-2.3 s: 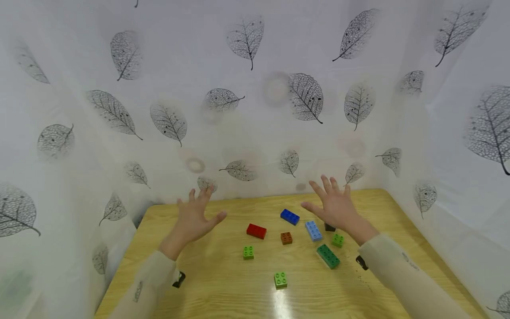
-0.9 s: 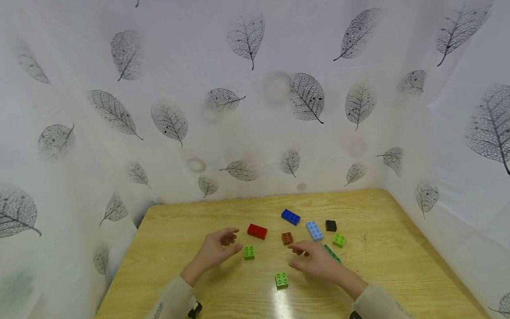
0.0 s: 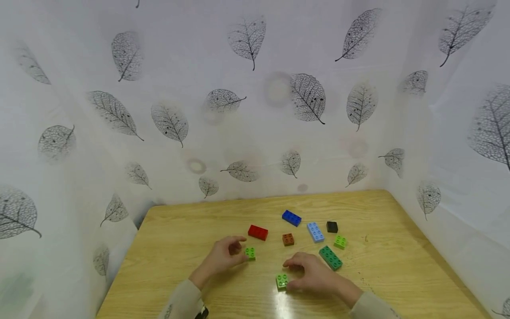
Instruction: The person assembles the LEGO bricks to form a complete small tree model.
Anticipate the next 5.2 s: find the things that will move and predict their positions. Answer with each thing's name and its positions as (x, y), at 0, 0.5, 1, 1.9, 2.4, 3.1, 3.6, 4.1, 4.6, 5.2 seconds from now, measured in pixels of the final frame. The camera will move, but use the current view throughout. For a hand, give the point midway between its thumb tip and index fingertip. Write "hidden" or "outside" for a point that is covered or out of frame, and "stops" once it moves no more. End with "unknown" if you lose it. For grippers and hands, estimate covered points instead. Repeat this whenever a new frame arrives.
lime green square brick: (250, 253) (250, 253) (250, 253) (264, 260) (269, 264) (276, 270) stops
left hand: (247, 250) (249, 253) (250, 255) (264, 263) (270, 268) (277, 274) stops

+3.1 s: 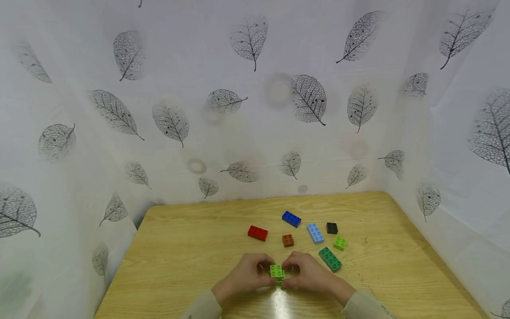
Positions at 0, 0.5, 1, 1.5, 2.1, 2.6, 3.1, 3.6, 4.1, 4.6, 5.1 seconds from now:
right hand: (280, 277) (280, 278) (280, 277) (280, 279) (281, 280) (281, 281) (282, 281) (287, 274) (317, 246) (336, 240) (340, 242)

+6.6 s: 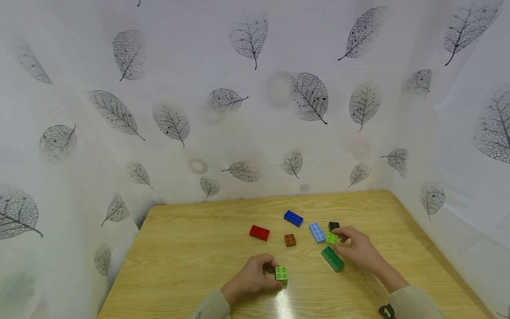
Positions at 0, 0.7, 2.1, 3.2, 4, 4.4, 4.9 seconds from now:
lime green square brick: (332, 238) (307, 247) (282, 268) stops
right hand: (331, 240) (306, 248) (281, 271) stops

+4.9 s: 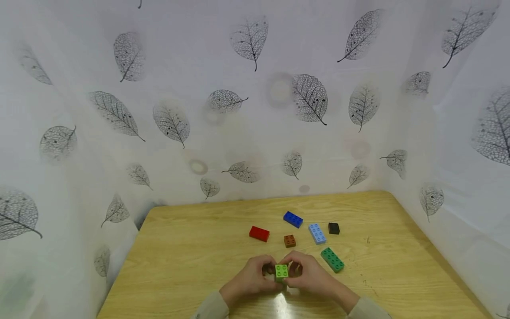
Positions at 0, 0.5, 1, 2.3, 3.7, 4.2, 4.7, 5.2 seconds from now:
red rectangular brick: (259, 234) (259, 234) (259, 234) (261, 237) (263, 252) (268, 260) (270, 267) (270, 270)
left hand: (280, 280) (257, 244) (253, 233) (257, 239) (258, 255) (263, 263) (266, 270) (266, 275)

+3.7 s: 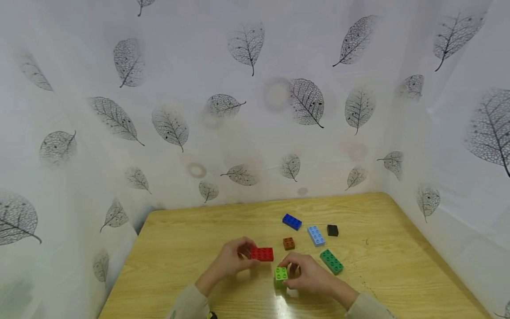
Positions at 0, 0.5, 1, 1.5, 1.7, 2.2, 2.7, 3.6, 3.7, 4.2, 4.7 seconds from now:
red rectangular brick: (262, 254) (267, 262) (269, 269) stops
left hand: (258, 257) (263, 265) (265, 272) (265, 277) (265, 278) (266, 277) (277, 274) stops

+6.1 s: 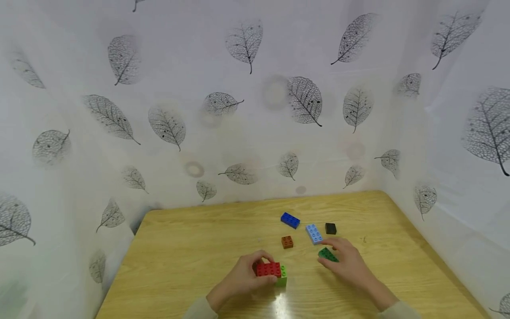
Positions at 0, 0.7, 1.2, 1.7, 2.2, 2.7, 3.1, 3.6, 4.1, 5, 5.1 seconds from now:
dark green rectangular brick: (328, 256) (330, 258) (331, 258) (321, 254) (308, 255) (300, 259) (294, 263) stops
right hand: (319, 251) (327, 259) (328, 260) (320, 256) (308, 257) (300, 261) (294, 265) (292, 268) (288, 270) stops

